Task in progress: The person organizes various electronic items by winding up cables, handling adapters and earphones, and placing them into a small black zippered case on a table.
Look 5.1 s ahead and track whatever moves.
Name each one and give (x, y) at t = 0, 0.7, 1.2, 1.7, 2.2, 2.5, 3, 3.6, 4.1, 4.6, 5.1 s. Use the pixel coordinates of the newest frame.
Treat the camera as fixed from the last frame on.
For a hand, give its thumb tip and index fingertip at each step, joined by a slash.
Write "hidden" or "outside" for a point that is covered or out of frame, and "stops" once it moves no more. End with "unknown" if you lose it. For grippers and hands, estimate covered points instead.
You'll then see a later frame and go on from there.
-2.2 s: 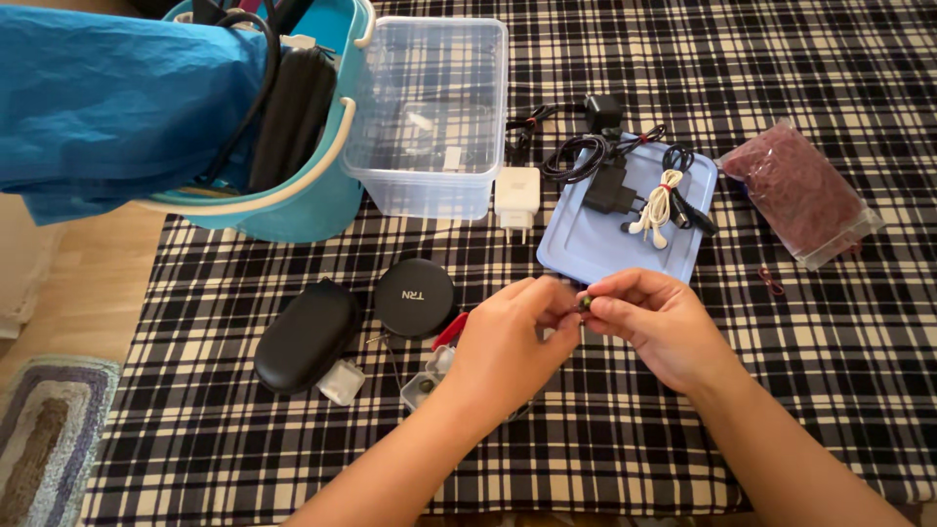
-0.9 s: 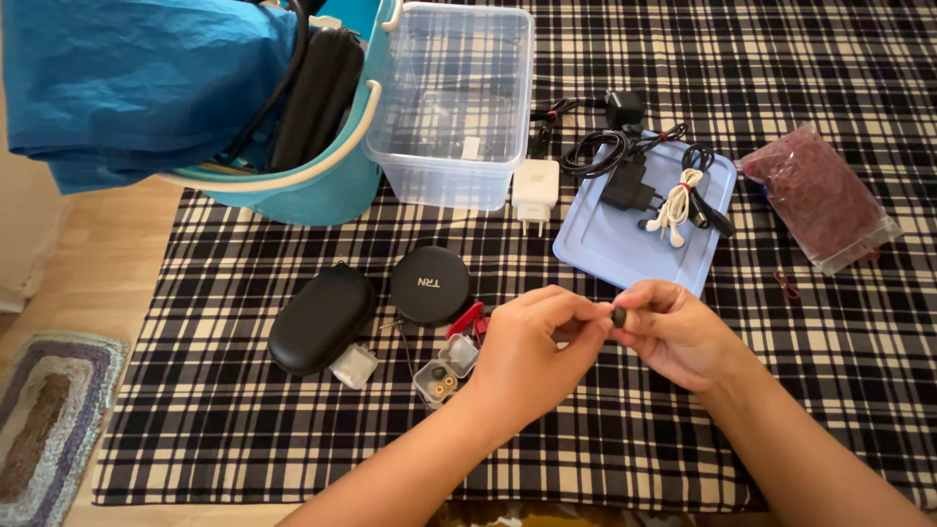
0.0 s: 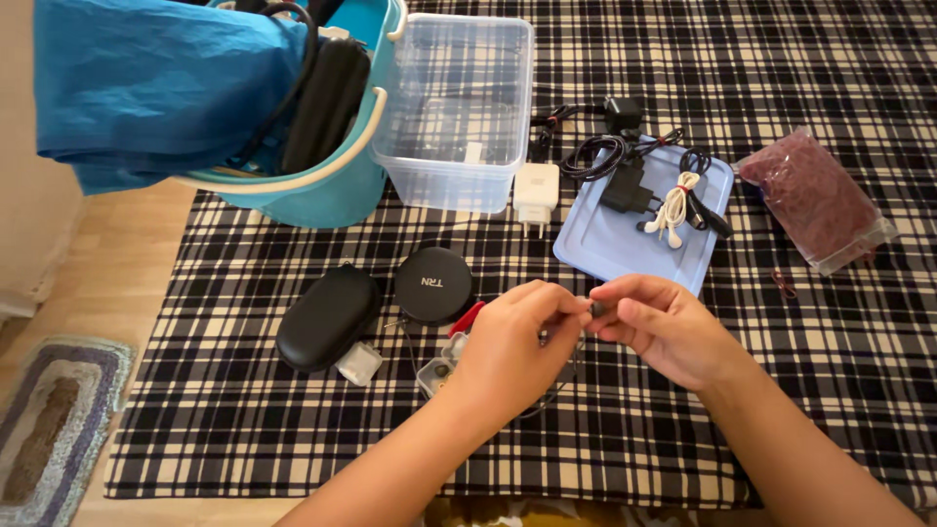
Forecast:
grey wired earphones: (594, 312) (527, 375) (551, 341) (546, 358) (566, 341) (565, 346) (565, 351) (569, 358) (569, 370) (539, 375) (476, 378)
small clear ear tip box: (439, 372) (439, 372) (414, 396) (419, 382) (426, 365) (431, 353) (431, 353) (431, 353) (431, 353) (418, 369) (408, 382)
left hand: (578, 321)/(578, 309) (418, 330)/(426, 319) (431, 415)/(423, 372) (533, 309)/(546, 299) (560, 297)/(557, 283) (571, 302)/(561, 294) (563, 308)/(563, 309) (579, 319)/(578, 312) (584, 327)/(583, 320) (545, 326)/(544, 310) (424, 401)/(415, 343)
right hand: (629, 306)/(606, 298) (544, 344)/(528, 333) (445, 394)/(441, 381) (594, 264)/(594, 254) (607, 284)/(588, 277) (605, 291)/(591, 281) (611, 300)/(602, 289) (621, 310)/(609, 300) (620, 315)/(608, 307) (594, 307)/(578, 302) (457, 381)/(455, 347)

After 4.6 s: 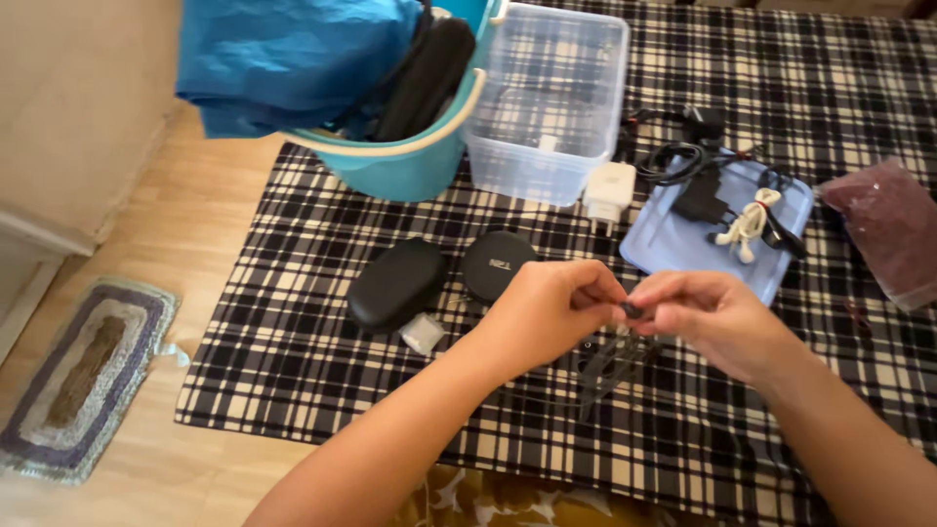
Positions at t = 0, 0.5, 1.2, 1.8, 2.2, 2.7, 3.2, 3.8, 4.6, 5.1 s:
grey wired earphones: (615, 359) (571, 345) (571, 345) (571, 345) (571, 345) (571, 345) (616, 361) (733, 263) (866, 181) (813, 196)
small clear ear tip box: (503, 333) (485, 346) (491, 366) (443, 325) (436, 321) stops
black oval zippered case: (397, 285) (397, 285) (397, 285) (394, 281) (401, 276) (399, 267) (399, 255) stops
left hand: (618, 316)/(618, 300) (489, 370)/(488, 314) (491, 382)/(483, 360) (393, 305)/(372, 254) (406, 299)/(371, 245) (420, 301)/(377, 215) (588, 297)/(576, 286) (690, 203)/(686, 185) (803, 293)/(755, 189) (532, 196)/(537, 219)
right hand: (658, 309)/(641, 302) (517, 358)/(519, 326) (496, 389)/(497, 353) (463, 348)/(450, 330) (476, 376)/(465, 354) (642, 342)/(622, 303) (643, 366)/(662, 347) (755, 270)/(742, 232) outside outside

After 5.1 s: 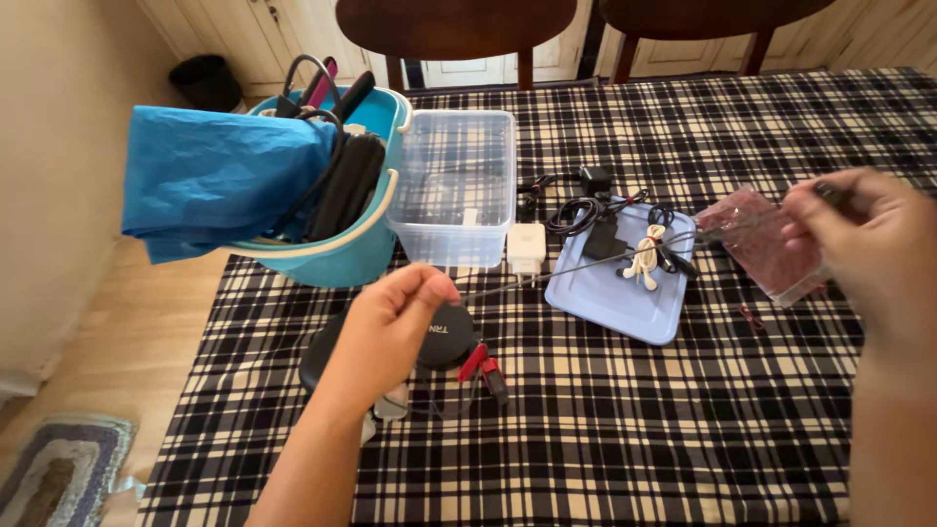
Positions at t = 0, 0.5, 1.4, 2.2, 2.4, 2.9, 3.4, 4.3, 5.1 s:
grey wired earphones: (630, 253) (644, 288) (579, 323) (574, 280) (564, 290) (551, 279) (541, 292) (520, 327) (509, 301)
left hand: (443, 282)/(454, 299) (620, 327)/(607, 272) (574, 314)/(574, 287) (556, 299)/(563, 300) (550, 299)/(553, 305) (523, 279)/(534, 296) (565, 330)/(548, 301) (532, 306)/(520, 313) (480, 258)/(496, 275)
right hand: (801, 191)/(797, 193) (698, 220)/(687, 216) (595, 323)/(587, 315) (611, 231)/(601, 219) (596, 271)/(585, 250) (631, 225)/(618, 229) (584, 267)/(577, 273) (608, 267)/(596, 284) (560, 319)/(548, 286)

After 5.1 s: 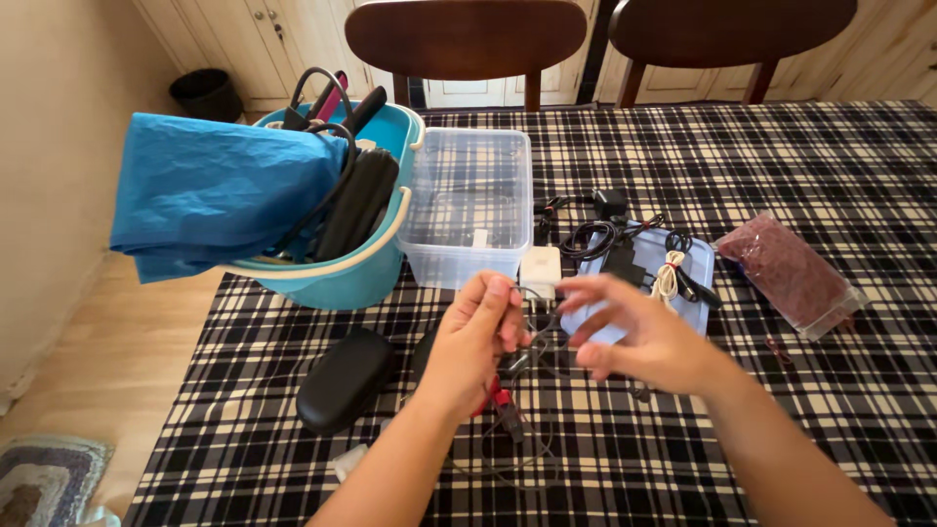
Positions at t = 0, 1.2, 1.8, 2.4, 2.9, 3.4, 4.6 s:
grey wired earphones: (539, 337) (534, 342) (580, 319) (574, 335) (556, 313) (572, 343) (586, 330)
left hand: (496, 282)/(513, 300) (532, 303)/(537, 311) (563, 343)/(571, 315) (569, 331)/(580, 326) (559, 341)/(549, 341) (563, 354)/(565, 358) (552, 346)/(550, 339)
right hand: (582, 350)/(567, 313) (539, 354)/(553, 336) (664, 259)/(641, 247) (601, 300)/(568, 290) (569, 333)/(565, 299) (580, 313)/(562, 319) (617, 304)/(596, 284)

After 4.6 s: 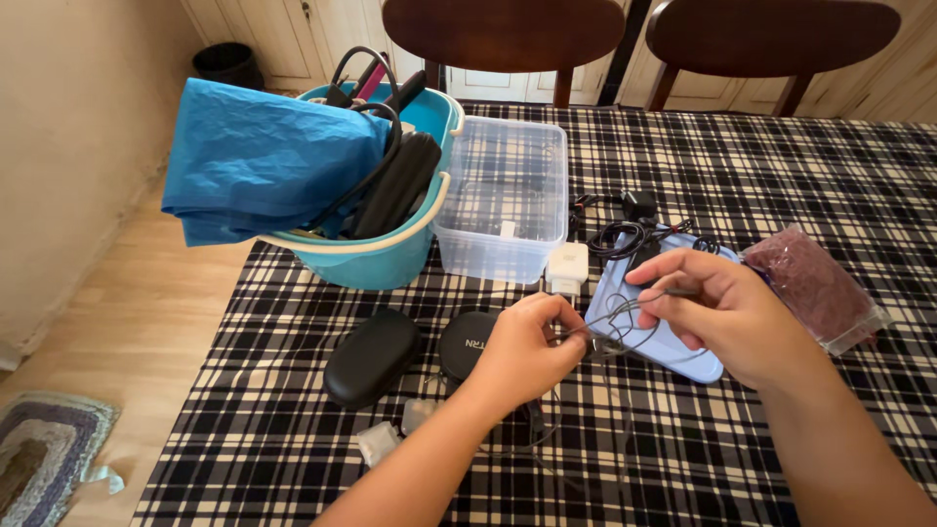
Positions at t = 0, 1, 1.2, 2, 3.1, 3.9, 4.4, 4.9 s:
grey wired earphones: (618, 325) (636, 320) (661, 309) (573, 281) (557, 265) (726, 175) (658, 216) (669, 272)
left hand: (582, 339)/(580, 331) (666, 258)/(665, 289) (617, 227)/(617, 248) (523, 214)/(529, 235) (511, 233)/(501, 245) (676, 166)/(677, 180) (610, 256)/(602, 288) (657, 313)/(657, 358)
right hand: (652, 301)/(631, 280) (678, 292)/(647, 259) (815, 213)/(786, 227) (837, 201)/(807, 226) (897, 196)/(862, 223) (726, 222)/(706, 229) unknown

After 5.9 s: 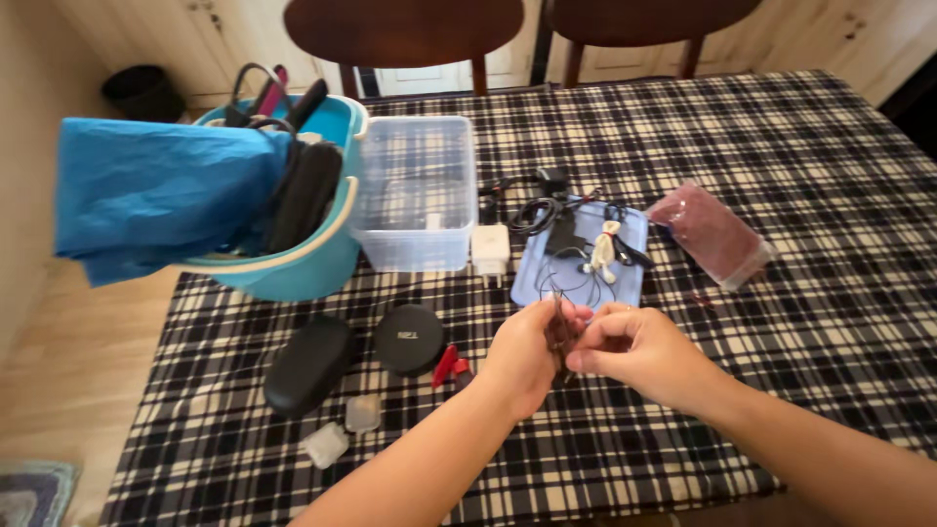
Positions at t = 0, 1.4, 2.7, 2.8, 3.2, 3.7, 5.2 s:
grey wired earphones: (562, 315) (381, 216) (515, 281) (521, 294) (523, 352) (518, 322) (487, 294)
left hand: (549, 298)/(575, 312) (293, 169)/(293, 220) (459, 281)/(451, 305) (500, 289)/(498, 310) (507, 299)/(516, 314) (508, 293)/(512, 315) (426, 298)/(425, 330)
right hand: (576, 365)/(577, 365) (583, 250)/(585, 277) (693, 140)/(690, 138) (593, 213)/(582, 217) (538, 366)/(528, 381) (546, 405)/(534, 403) (566, 284)/(547, 306)

